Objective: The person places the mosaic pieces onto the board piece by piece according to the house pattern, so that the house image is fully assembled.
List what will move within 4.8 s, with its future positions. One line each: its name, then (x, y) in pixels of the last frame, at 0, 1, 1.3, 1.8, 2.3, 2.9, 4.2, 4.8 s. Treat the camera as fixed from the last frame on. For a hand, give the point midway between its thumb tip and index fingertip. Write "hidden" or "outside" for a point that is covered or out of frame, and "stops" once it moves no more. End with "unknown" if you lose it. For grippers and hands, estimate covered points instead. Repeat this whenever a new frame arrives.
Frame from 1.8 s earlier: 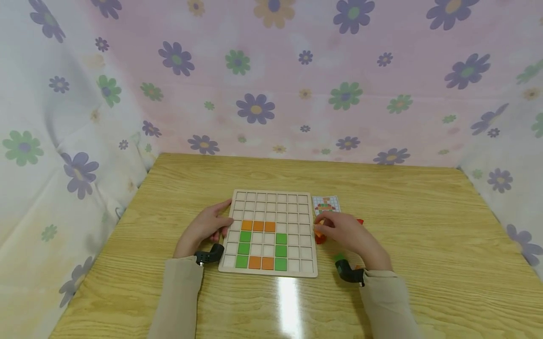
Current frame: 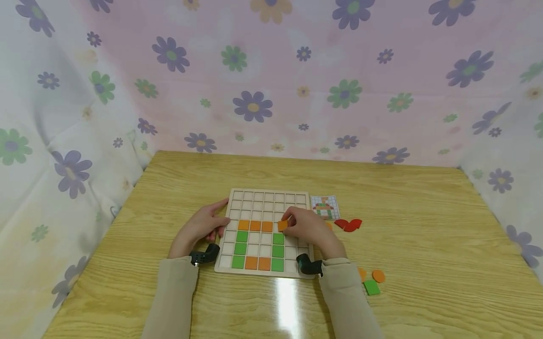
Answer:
red quarter-circle tile: (356, 223) (356, 223) (356, 223) (356, 223) hidden hidden (358, 220) (351, 210)
right hand: (288, 227) (284, 229) (282, 227) (302, 216) (328, 211) (356, 215) (361, 222) (355, 209)

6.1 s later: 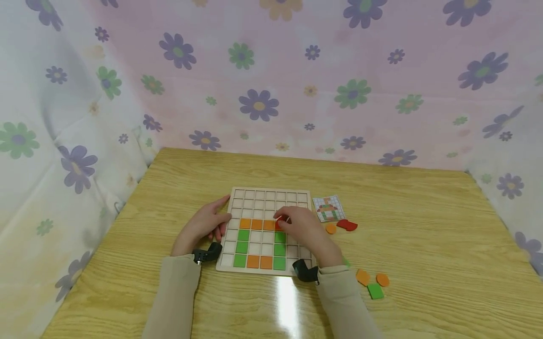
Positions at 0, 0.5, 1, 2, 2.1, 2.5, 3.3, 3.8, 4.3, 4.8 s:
red quarter-circle tile: (279, 223) (263, 224) (247, 222) (234, 223) stops
right hand: (282, 222) (266, 221) (251, 220) (240, 220) (240, 220) (239, 216) (252, 214) (279, 215) (308, 212) (335, 214)

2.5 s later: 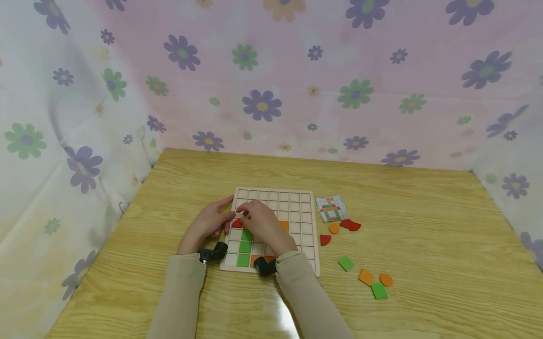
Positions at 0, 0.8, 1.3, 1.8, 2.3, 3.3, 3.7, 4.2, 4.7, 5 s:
red quarter-circle tile: (355, 227) (355, 227) (355, 227) (355, 227) (355, 226) (357, 225) (361, 223) (364, 219) stops
right hand: (243, 216) (255, 213) (282, 215) (311, 212) (338, 214) (357, 226) (364, 225) (368, 221) stops

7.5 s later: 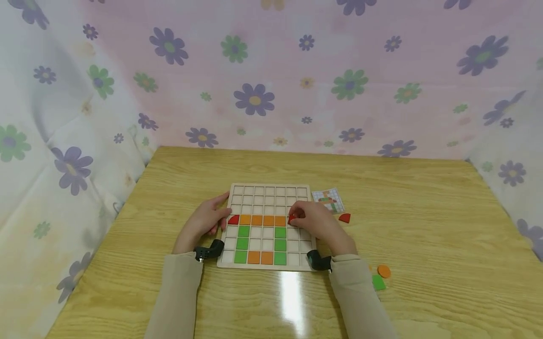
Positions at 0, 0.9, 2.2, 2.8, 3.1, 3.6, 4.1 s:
right hand: (294, 220) (294, 221) (309, 220) (336, 238) (348, 243) (365, 250) (368, 270)

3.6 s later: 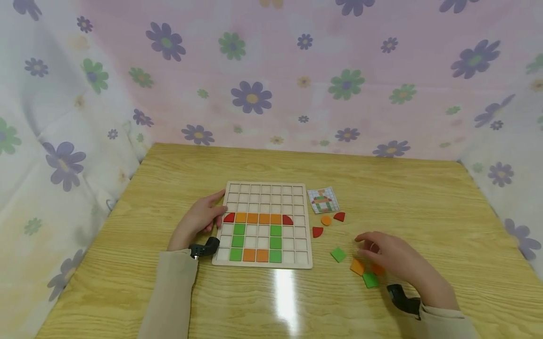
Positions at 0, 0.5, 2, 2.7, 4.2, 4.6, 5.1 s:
green square tile: (371, 280) (371, 280) (363, 242) (300, 219) (254, 206) stops
right hand: (360, 248) (363, 268) (357, 247) (298, 221) (258, 203) stops

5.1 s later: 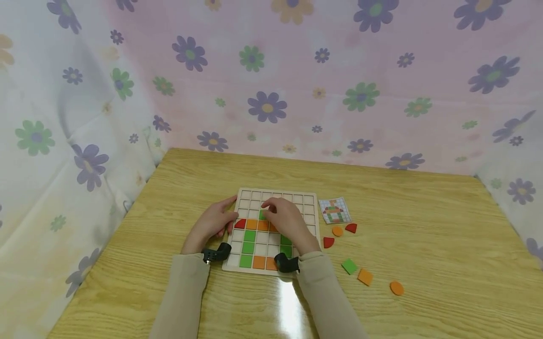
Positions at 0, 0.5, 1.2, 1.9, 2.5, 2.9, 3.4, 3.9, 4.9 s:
green square tile: (350, 266) (350, 266) hidden hidden (348, 264) (346, 258) (344, 257) (335, 251) (304, 230)
right hand: (266, 211) (271, 223) (308, 242) (337, 262) (348, 267) (349, 262) (346, 260) (341, 255) (306, 233)

